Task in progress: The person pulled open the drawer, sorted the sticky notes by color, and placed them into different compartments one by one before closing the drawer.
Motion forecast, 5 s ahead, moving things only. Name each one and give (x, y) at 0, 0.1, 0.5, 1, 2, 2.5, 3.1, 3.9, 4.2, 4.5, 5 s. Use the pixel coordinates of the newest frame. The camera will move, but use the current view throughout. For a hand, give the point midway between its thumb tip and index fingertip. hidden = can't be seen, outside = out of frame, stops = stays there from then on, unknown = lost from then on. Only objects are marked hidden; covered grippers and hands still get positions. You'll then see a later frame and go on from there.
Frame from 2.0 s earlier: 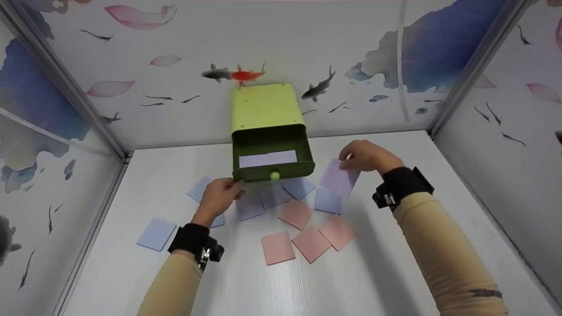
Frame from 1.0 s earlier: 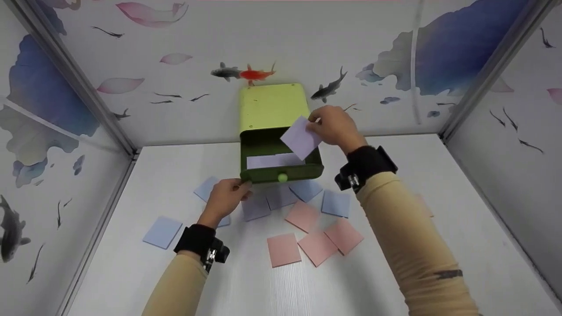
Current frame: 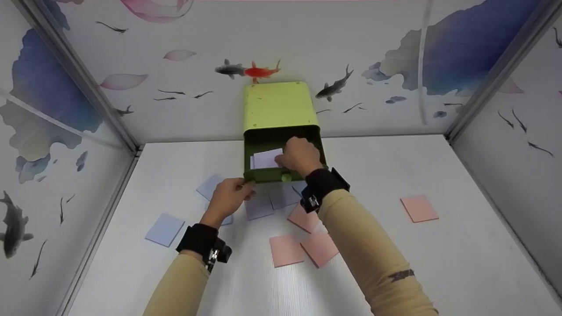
purple sticky note pad: (284, 196) (284, 196) (284, 196) (284, 196) (284, 196) (284, 196) (284, 196) (284, 196) (284, 196) (273, 199) (271, 199)
right hand: (289, 163) (287, 163) (287, 163) (294, 161) (331, 141) (345, 163) (325, 191) (288, 198) (283, 193) (280, 198) (279, 198)

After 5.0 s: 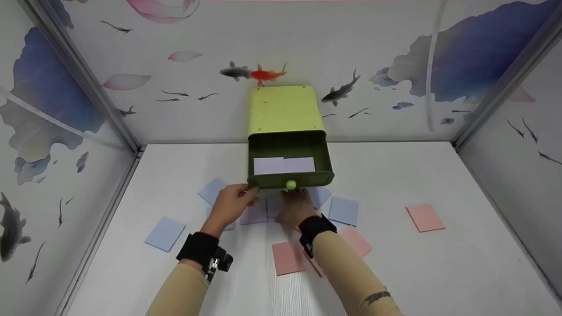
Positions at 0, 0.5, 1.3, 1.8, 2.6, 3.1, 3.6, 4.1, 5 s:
purple sticky note pad: (276, 206) (278, 206) (282, 212) (288, 211) (314, 203) (341, 196) (358, 182) (366, 166) (322, 145)
right hand: (282, 203) (284, 201) (292, 198) (301, 195) (329, 196) (353, 187) (371, 172) (376, 159) (336, 138)

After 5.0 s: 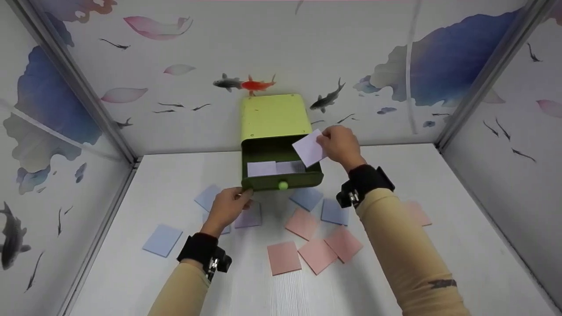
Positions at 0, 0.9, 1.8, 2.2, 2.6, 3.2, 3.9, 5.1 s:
purple sticky note pad: (310, 147) (290, 161) (287, 167) stops
right hand: (324, 141) (306, 158) (308, 165) (308, 165) (306, 166) (320, 153) (346, 167) (291, 207)

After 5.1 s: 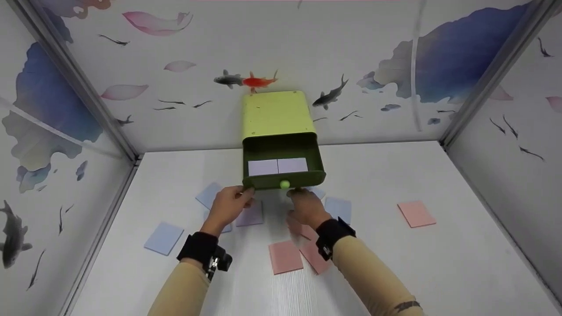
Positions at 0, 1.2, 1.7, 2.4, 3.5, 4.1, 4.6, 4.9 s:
purple sticky note pad: (250, 214) (250, 214) (243, 220) (250, 219) (251, 223) (255, 225) (260, 222) (267, 219)
right hand: (293, 205) (244, 220) (247, 218) (253, 218) (256, 224) (262, 228) (263, 221) (263, 209)

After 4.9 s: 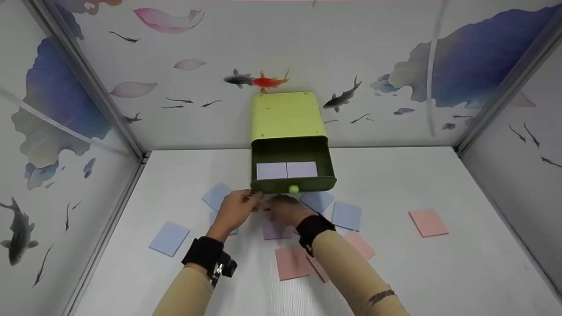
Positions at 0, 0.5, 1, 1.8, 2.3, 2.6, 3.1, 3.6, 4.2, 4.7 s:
purple sticky note pad: (277, 227) (280, 223) (299, 220) (343, 203) (356, 180) (359, 163) (339, 147) (304, 157) (299, 168) (298, 169)
right hand: (270, 213) (279, 206) (304, 203) (349, 190) (364, 165) (366, 150) (350, 133) (317, 148) (317, 164) (317, 168)

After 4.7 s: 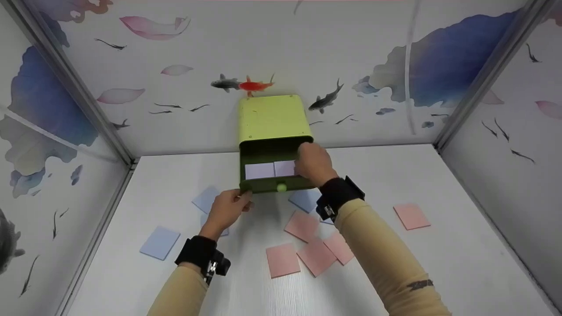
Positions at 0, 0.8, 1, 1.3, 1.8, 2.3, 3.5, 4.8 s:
dark green drawer with round knob: (279, 170) (280, 171) (280, 171) (279, 171) (280, 170) (280, 170) (278, 165) (277, 148)
left hand: (256, 195) (256, 195) (256, 196) (254, 197) (245, 191) (235, 156) (247, 136) (246, 135)
right hand: (303, 167) (307, 167) (300, 179) (294, 197) (287, 199) (287, 197) (285, 188) (282, 164)

